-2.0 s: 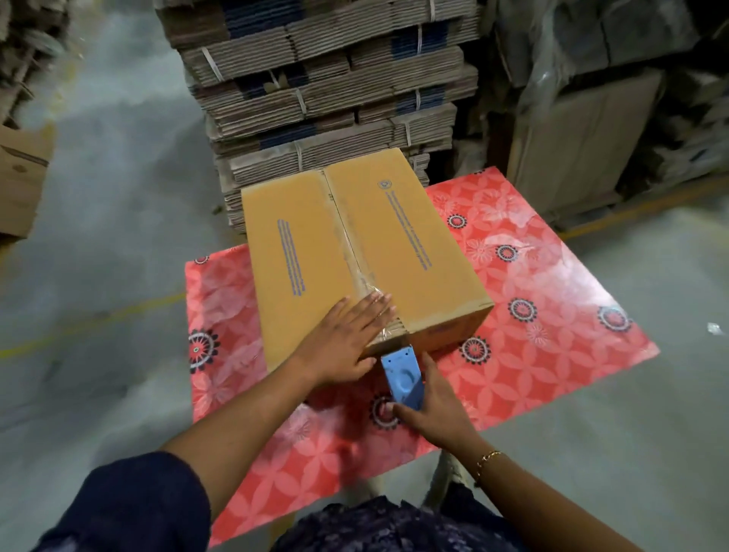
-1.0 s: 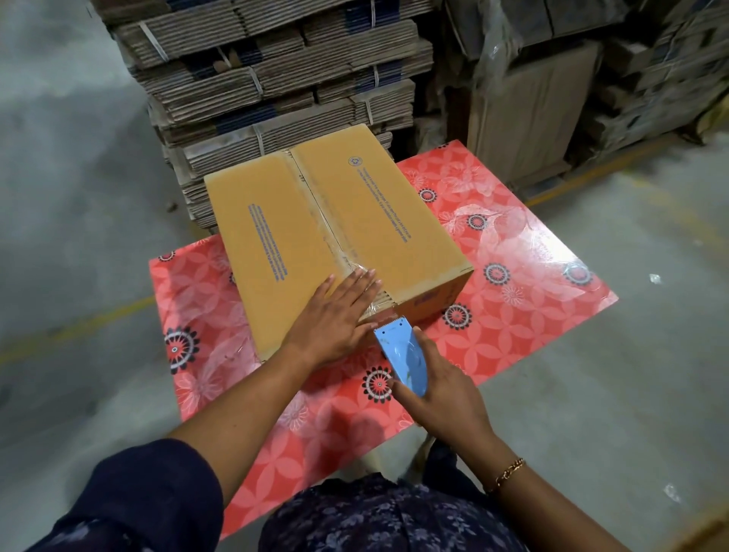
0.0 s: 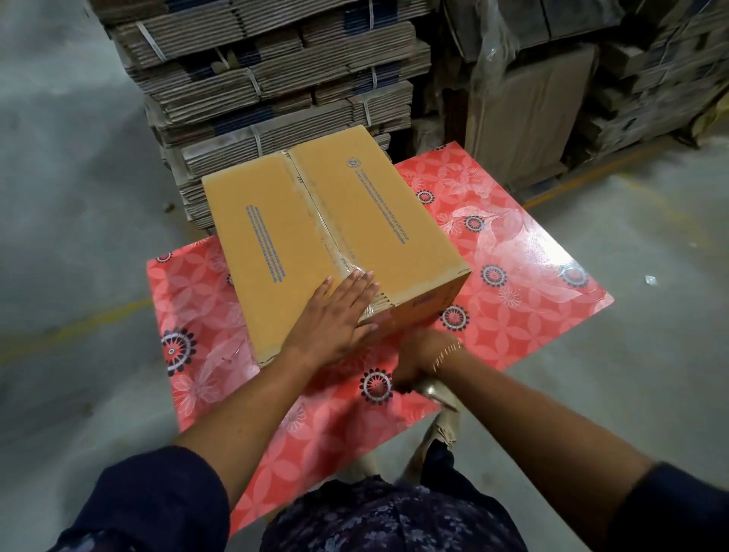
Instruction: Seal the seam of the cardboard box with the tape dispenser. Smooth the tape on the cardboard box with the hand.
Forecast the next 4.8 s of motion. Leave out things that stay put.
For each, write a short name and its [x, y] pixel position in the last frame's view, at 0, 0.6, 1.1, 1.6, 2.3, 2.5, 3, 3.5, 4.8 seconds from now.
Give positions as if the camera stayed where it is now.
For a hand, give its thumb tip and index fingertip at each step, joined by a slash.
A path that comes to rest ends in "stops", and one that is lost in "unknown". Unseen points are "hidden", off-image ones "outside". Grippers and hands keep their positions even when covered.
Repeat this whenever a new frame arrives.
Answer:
blue tape dispenser with clear tape roll: [433, 390] [403, 374] [412, 376] stops
left hand: [374, 323]/[372, 281] [376, 327]/[372, 281] [375, 325]/[373, 280] [367, 351]/[358, 324] [380, 334]/[382, 341] [378, 330]/[382, 340] [371, 339]/[374, 358] [381, 283]/[389, 258] [386, 271]/[393, 249]
right hand: [393, 383]/[396, 366] [436, 391]/[403, 373] [395, 319]/[398, 329] [396, 327]/[399, 331] [395, 325]/[398, 331] [394, 323]/[398, 331] [394, 321]/[398, 333] [400, 298]/[409, 305] [437, 280]/[426, 284]

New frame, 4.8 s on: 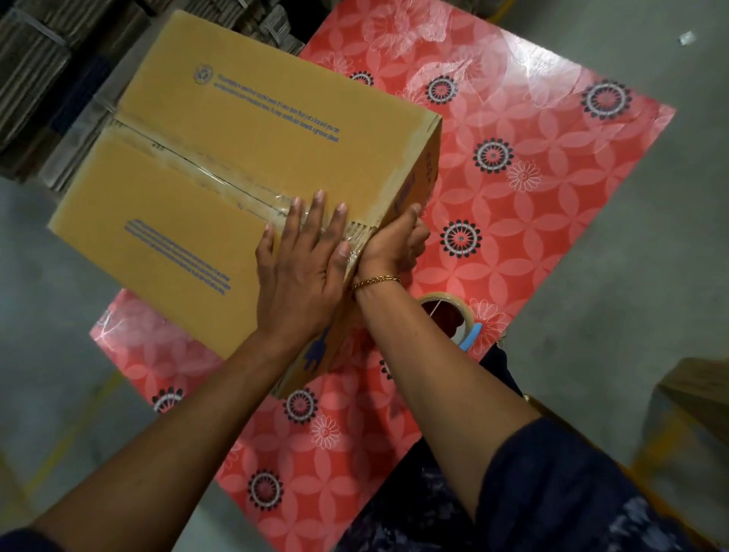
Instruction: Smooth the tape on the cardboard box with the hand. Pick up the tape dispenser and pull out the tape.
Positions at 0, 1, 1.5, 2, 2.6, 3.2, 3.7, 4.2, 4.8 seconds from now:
brown cardboard box: [245, 188] [245, 188] [246, 209] [233, 224] [157, 320] [150, 334] stops
blue tape dispenser with clear tape roll: [449, 322] [449, 322] [449, 322] [449, 322] [449, 322] [434, 340] [435, 332] [316, 194] [10, 104]
left hand: [341, 244]/[338, 203] [338, 245]/[332, 206] [268, 355]/[210, 353] [216, 364]/[211, 362] [142, 454]/[146, 441] [292, 408]/[285, 392] [359, 373]/[361, 371] [253, 237]/[412, 150] outside
right hand: [419, 210]/[407, 216] [437, 190]/[428, 200] [394, 120]/[413, 137] [370, 162]/[360, 153] [291, 268]/[288, 245] [443, 305]/[468, 300] [451, 303]/[455, 288] [293, 95]/[252, 76] [436, 180]/[404, 230]

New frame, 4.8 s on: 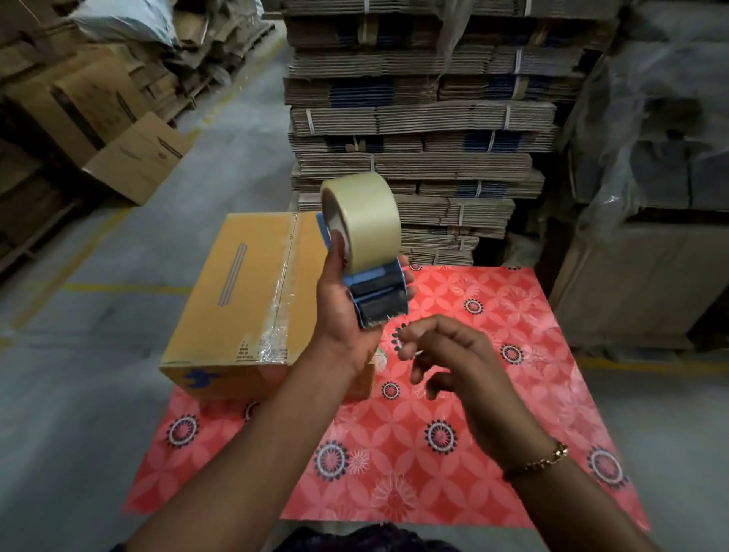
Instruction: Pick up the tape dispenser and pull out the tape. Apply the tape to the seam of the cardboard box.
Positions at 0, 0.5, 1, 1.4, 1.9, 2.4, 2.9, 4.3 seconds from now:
blue tape dispenser with clear tape roll: [364, 248] [343, 232] [333, 247] [338, 286] [353, 309] stops
left hand: [346, 235]/[405, 254] [325, 220]/[380, 235] [327, 245]/[360, 252] [335, 285]/[355, 291] [338, 305]/[337, 300] [317, 338]/[317, 331] [331, 359]/[334, 356] [337, 359]/[335, 360]
right hand: [418, 337]/[402, 343] [365, 292]/[359, 308] [359, 323]/[352, 337] [350, 341]/[347, 354] [346, 361]/[342, 369] [343, 362]/[338, 370] [342, 355]/[333, 367] [364, 361]/[362, 363]

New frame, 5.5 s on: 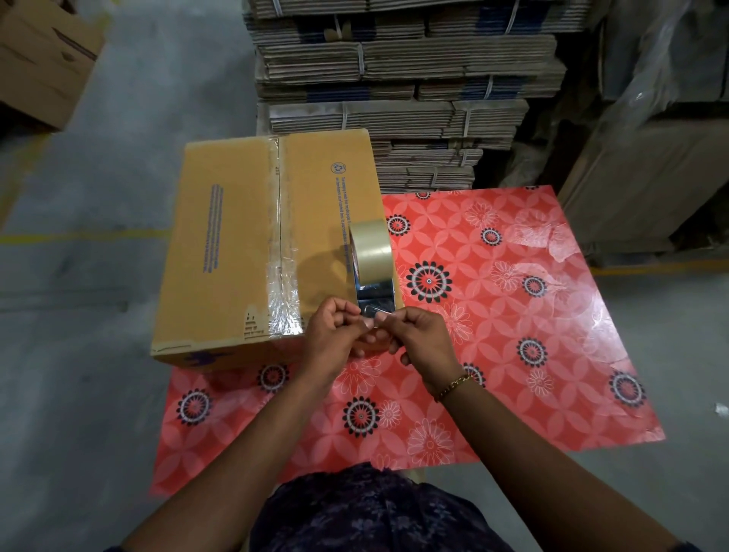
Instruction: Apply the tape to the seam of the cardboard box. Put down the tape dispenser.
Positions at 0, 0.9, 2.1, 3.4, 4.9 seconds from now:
blue tape dispenser with clear tape roll: [372, 265] [372, 265] [372, 265] [372, 265] [403, 264]
left hand: [372, 321]/[358, 313] [372, 318]/[359, 311] [377, 319]/[359, 314] [386, 359]/[380, 319] [359, 278]/[365, 275]
right hand: [380, 315]/[383, 329] [388, 319]/[380, 325] [398, 320]/[405, 329] [397, 316]/[406, 326] [427, 248]/[413, 255]

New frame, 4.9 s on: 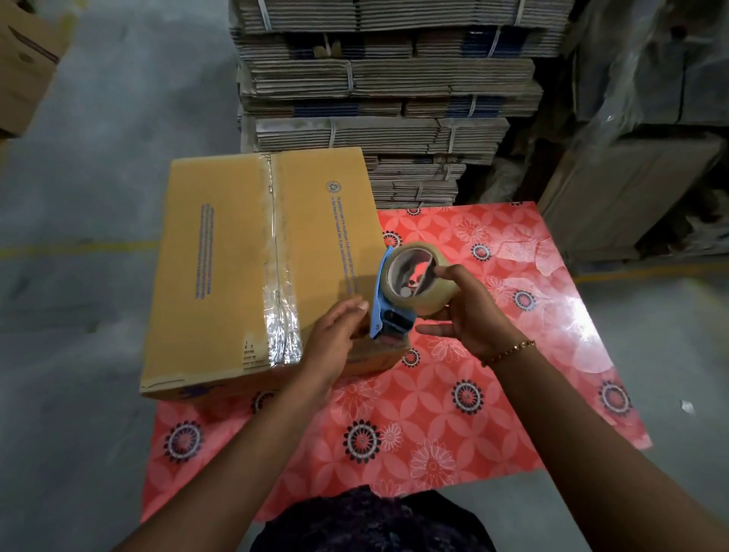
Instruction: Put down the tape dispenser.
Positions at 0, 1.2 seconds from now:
blue tape dispenser with clear tape roll: [409, 289] [544, 304]
left hand: [366, 304]/[370, 300] [516, 295]/[507, 288]
right hand: [433, 272]/[418, 279] [567, 313]/[565, 320]

